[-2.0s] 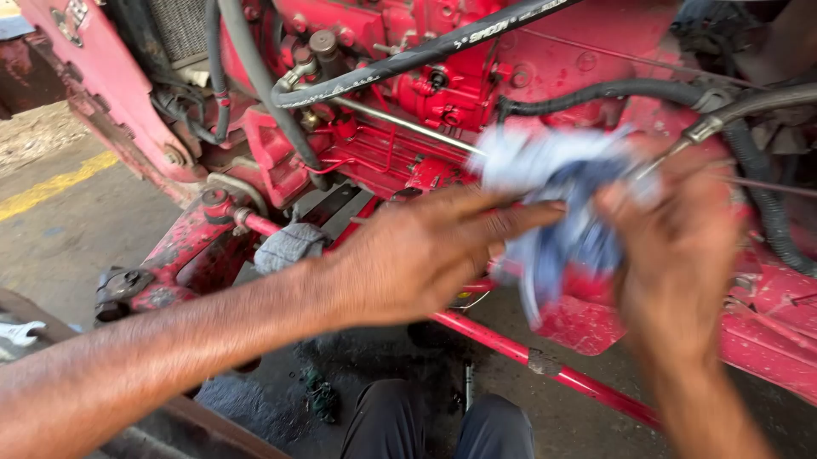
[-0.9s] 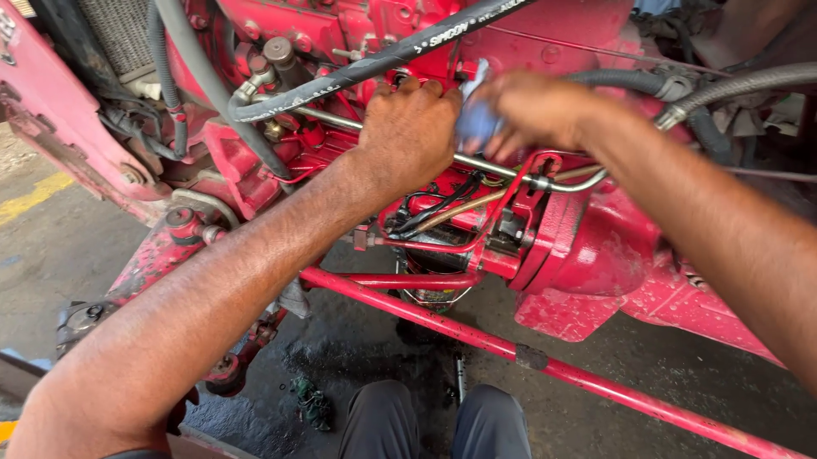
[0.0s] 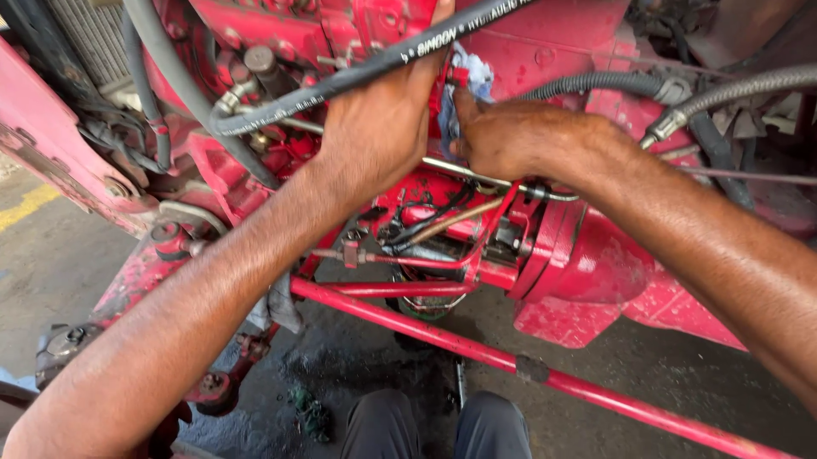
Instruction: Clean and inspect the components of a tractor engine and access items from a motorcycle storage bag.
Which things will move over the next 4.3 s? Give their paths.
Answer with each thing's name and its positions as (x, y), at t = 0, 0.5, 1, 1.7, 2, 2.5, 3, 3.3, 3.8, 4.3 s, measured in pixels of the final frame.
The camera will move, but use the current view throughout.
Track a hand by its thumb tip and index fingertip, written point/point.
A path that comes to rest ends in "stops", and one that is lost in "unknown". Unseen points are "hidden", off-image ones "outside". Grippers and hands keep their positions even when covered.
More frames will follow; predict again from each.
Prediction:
blue cleaning rag: (462, 99) (460, 106) (457, 117) (469, 119) (456, 127) (456, 125) (454, 116) (460, 134) (457, 116) (455, 110)
right hand: (456, 152)/(473, 84) (467, 150)/(460, 105) (480, 80)/(473, 64) (481, 101)/(476, 93) (449, 102)/(456, 101) (457, 88)/(456, 92) (464, 76)/(450, 40) (457, 104)/(450, 102) (464, 72)/(452, 47) (472, 77)/(448, 60)

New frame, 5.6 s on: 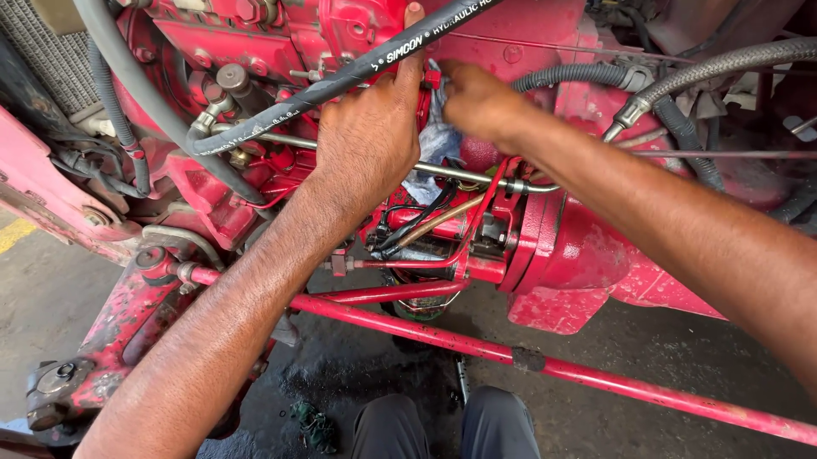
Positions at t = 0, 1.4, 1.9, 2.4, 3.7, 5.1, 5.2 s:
blue cleaning rag: (437, 138) (455, 143) (452, 149) (440, 158) (414, 128) (416, 104) (411, 109)
left hand: (395, 117)/(411, 13) (378, 135)/(387, 132) (372, 137)/(375, 121) (371, 137)/(375, 121) (375, 130)/(395, 83) (365, 147)/(365, 50) (363, 147)/(365, 54)
right hand: (449, 100)/(442, 60) (452, 114)/(434, 88) (434, 119)/(439, 104) (423, 116)/(434, 102) (431, 67)/(418, 45) (427, 96)/(386, 61) (433, 111)/(403, 23)

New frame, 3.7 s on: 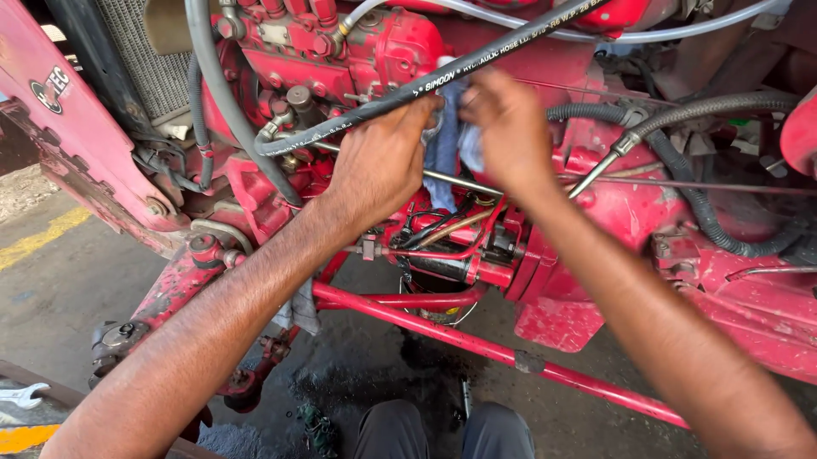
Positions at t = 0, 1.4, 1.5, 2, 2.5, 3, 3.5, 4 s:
blue cleaning rag: (447, 143) (448, 125) (444, 128) (440, 132) (438, 150) (449, 146) (429, 137) (437, 163)
left hand: (415, 141)/(435, 103) (402, 157)/(411, 76) (400, 157)/(411, 79) (396, 166)/(410, 86) (401, 156)/(412, 85) (398, 163)/(410, 98) (380, 161)/(404, 102) (332, 186)/(357, 157)
right hand: (465, 93)/(455, 74) (458, 119)/(425, 88) (463, 131)/(444, 57) (445, 112)/(451, 110) (445, 138)/(446, 133) (467, 123)/(465, 110) (434, 121)/(434, 120) (450, 153)/(458, 147)

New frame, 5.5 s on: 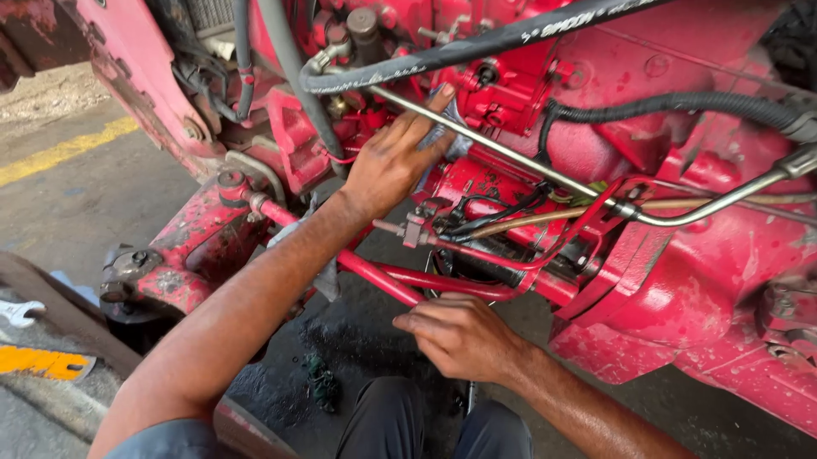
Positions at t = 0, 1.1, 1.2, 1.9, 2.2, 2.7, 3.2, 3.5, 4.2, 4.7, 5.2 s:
blue cleaning rag: (447, 134) (454, 143) (456, 145) (464, 148) (434, 140) (457, 150) (458, 131) (469, 121) (447, 117) (432, 112) (452, 114)
left hand: (425, 151)/(454, 129) (442, 128)/(442, 111) (449, 130)/(445, 112) (461, 121)/(451, 117) (416, 118)/(414, 111) (455, 122)/(447, 116) (445, 122)/(448, 105) (460, 134)/(466, 105) (431, 109)/(428, 60) (417, 98)/(405, 61) (440, 123)/(424, 78)
right hand: (418, 338)/(402, 326) (408, 324)/(389, 310) (408, 324)/(386, 309) (410, 330)/(390, 309) (412, 321)/(391, 305) (409, 322)/(391, 305) (408, 322)/(392, 307) (405, 322)/(388, 305) (405, 322)/(388, 306) (405, 322)/(388, 307) (399, 325)/(384, 310)

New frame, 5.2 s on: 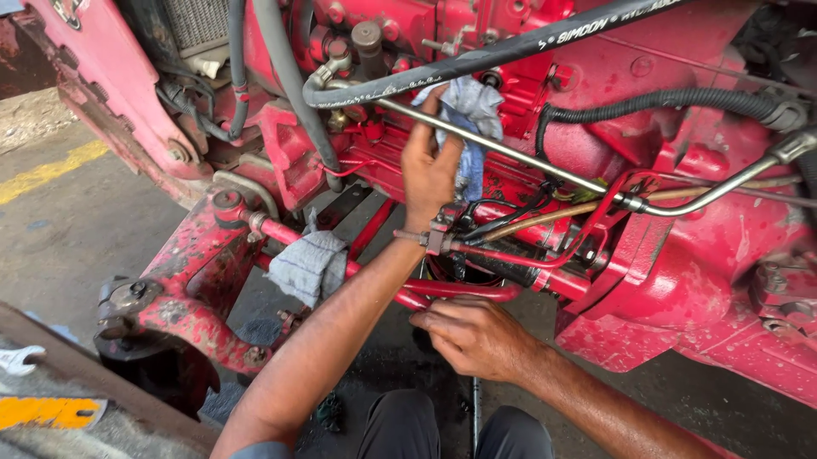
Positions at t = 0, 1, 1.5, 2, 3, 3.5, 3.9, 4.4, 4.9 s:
blue cleaning rag: (468, 125) (452, 122) (464, 143) (439, 138) (475, 122) (397, 169) (369, 291) (107, 382) outside
yellow hacksaw blade piece: (45, 412) (45, 412) (45, 412) (45, 412) (45, 412) (45, 412) (45, 412) (45, 412) (44, 429)
left hand: (457, 135)/(439, 92) (458, 133)/(452, 92) (451, 129)/(447, 99) (434, 138)/(431, 112) (483, 101)/(463, 112) (384, 117)/(383, 164) (325, 258)/(353, 262) (94, 455)/(209, 430) outside
right hand: (434, 336)/(418, 322) (438, 336)/(421, 323) (440, 336)/(423, 324) (434, 335)/(417, 322) (435, 337)/(419, 323) (431, 331)/(427, 292) (431, 335)/(429, 297) (301, 405)/(282, 395) (29, 435)/(35, 419)

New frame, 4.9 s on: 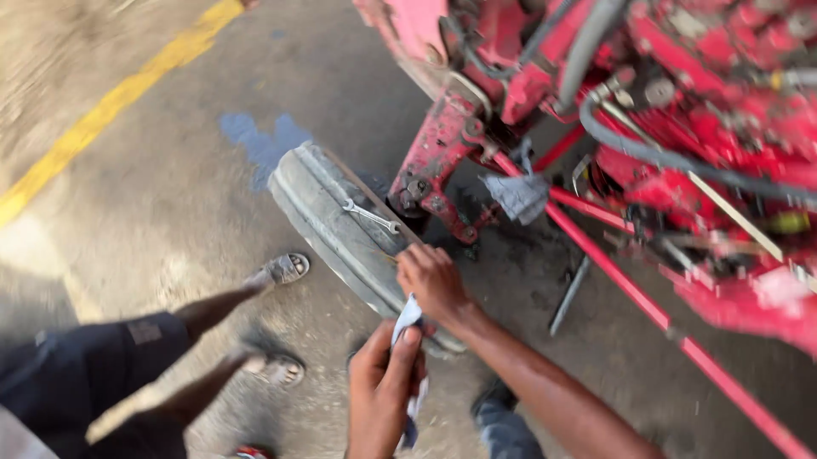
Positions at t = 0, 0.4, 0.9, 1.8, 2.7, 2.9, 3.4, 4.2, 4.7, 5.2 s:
blue cleaning rag: (410, 344) (502, 272) (741, 192) (619, 235) (626, 228) (614, 227) (642, 228) (633, 223) (626, 223) (635, 219)
yellow hacksaw blade piece: (393, 260) (569, 272) (728, 240) (731, 182) (722, 181) (721, 187) (717, 186) (713, 169) (720, 164) (719, 163)
left hand: (410, 329)/(430, 334) (518, 266)/(525, 270) (731, 197)/(734, 184) (721, 162)/(722, 152) (730, 167)/(724, 161) (726, 163)/(715, 156) (727, 157)/(723, 145) (720, 161)/(737, 137) (723, 160)/(725, 154) (731, 160)/(736, 144)
right hand: (399, 269)/(400, 263) (563, 300)/(559, 280) (716, 258)/(747, 240) (719, 197)/(747, 184) (704, 203)/(737, 184) (714, 204)/(751, 180) (719, 199)/(750, 169) (703, 183)/(735, 161) (718, 168)/(728, 159) (715, 173)/(726, 162)

